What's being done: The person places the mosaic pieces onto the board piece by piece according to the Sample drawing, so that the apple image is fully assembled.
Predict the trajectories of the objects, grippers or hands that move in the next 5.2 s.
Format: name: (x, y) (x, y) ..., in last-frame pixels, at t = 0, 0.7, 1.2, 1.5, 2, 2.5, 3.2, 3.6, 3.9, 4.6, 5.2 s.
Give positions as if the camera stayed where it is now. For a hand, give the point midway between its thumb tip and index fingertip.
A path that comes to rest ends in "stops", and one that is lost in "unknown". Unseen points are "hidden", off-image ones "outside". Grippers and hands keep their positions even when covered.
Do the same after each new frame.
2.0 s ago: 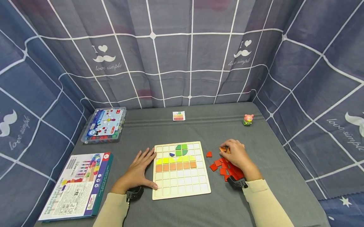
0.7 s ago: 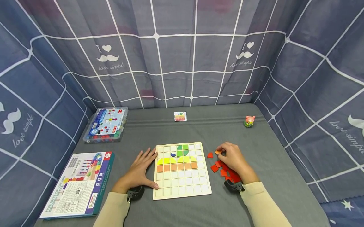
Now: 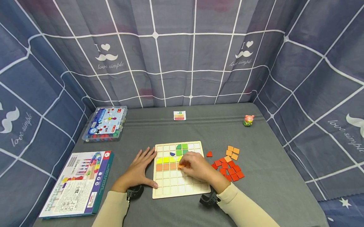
orange square tile: (181, 166) (160, 174) stops
orange square tile: (230, 148) (230, 148) (230, 148) (230, 148) (230, 148) (230, 148) (230, 148) (229, 146) (216, 147) (173, 171) (165, 174)
right hand: (179, 168) (156, 179) (156, 179) (161, 173) (201, 150) (231, 150) (231, 149) (230, 147) (217, 149) (173, 173) (165, 178)

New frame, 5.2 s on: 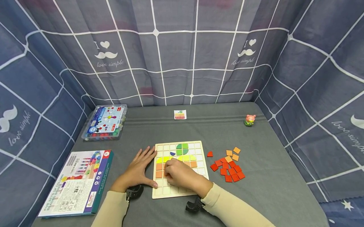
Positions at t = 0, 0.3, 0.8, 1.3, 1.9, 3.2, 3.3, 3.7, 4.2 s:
orange square tile: (229, 153) (229, 153) (229, 153) (230, 153) (229, 153) (200, 159) (194, 162) (174, 174) (173, 174)
right hand: (165, 178) (164, 178) (190, 159) (227, 158) (228, 156) (198, 160) (192, 163) (173, 176) (171, 178)

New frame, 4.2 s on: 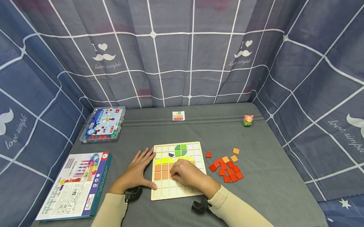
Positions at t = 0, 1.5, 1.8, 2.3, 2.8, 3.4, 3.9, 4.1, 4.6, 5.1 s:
orange square tile: (225, 160) (226, 160) (224, 159) (221, 155) (206, 159) (180, 174) stops
right hand: (170, 180) (224, 162) (222, 161) (220, 157) (204, 161) (179, 177) (178, 179) (178, 178) (200, 156) (229, 150)

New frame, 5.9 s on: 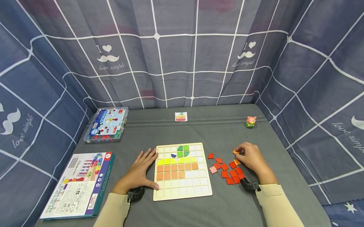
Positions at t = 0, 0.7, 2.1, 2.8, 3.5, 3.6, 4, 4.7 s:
orange square tile: (235, 153) (208, 158) (189, 174) stops
orange square tile: (237, 161) (237, 161) (237, 161) (237, 162) (235, 161) (233, 159) (221, 160) (195, 174)
right hand: (236, 154) (207, 161) (197, 167) (236, 163) (234, 162) (232, 161) (220, 163) (194, 178)

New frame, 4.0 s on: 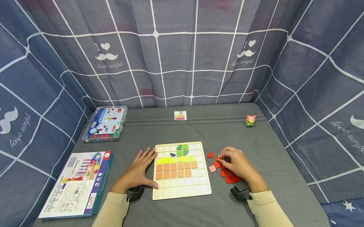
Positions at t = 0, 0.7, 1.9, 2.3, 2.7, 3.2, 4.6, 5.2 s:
orange square tile: (220, 159) (195, 173) stops
red square tile: (216, 165) (216, 165) (216, 165) (216, 165) (217, 164) (215, 165) (161, 183) (159, 183)
right hand: (219, 162) (193, 177) (214, 157) (220, 160) (217, 167) (214, 167) (157, 187) (156, 190)

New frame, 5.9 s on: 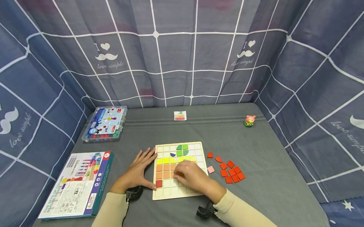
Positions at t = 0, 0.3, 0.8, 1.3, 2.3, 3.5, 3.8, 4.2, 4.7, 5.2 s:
red square tile: (210, 170) (210, 170) (211, 169) (212, 167) (167, 184) stops
red square tile: (231, 165) (231, 165) (231, 165) (231, 165) (231, 165) (231, 164) (231, 164) (231, 162) (191, 172) (174, 182)
right hand: (173, 177) (204, 166) (211, 173) (210, 170) (166, 188) (219, 163) (229, 167) (228, 164) (190, 174) (171, 188)

